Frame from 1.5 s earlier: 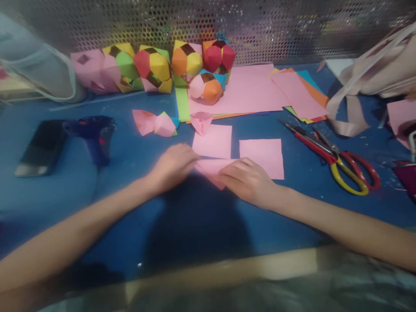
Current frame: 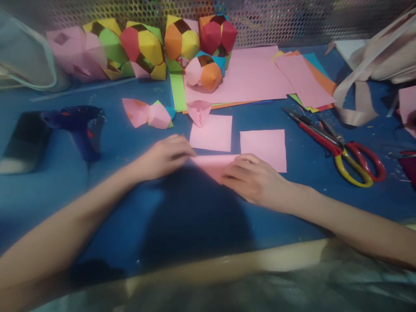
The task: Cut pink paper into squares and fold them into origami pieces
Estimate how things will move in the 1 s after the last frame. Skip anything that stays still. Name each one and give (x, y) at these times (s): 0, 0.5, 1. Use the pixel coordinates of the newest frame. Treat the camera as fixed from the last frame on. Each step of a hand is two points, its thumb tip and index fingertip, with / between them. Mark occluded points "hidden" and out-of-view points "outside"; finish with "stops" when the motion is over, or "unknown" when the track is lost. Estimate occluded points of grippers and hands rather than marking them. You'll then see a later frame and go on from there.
left hand: (189, 156)/(194, 160) (186, 155)/(195, 156) (199, 168)/(201, 174)

